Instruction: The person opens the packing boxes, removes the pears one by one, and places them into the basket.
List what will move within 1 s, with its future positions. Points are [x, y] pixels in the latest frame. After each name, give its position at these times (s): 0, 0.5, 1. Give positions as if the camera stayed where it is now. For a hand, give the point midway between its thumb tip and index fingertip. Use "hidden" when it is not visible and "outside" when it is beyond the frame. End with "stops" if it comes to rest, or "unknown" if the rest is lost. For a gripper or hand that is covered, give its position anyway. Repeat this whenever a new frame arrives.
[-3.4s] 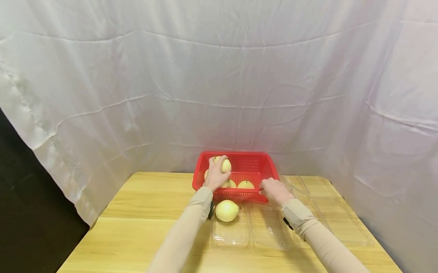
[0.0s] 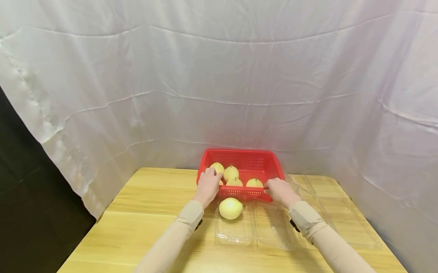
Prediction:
left hand: [221, 180] [210, 177] [203, 178]

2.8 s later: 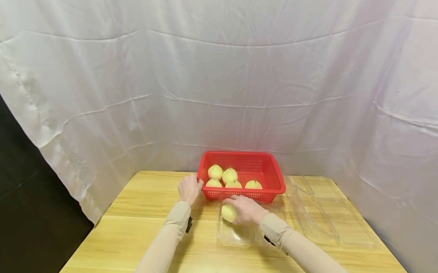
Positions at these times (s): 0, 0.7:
right hand: [229, 213] [237, 207]

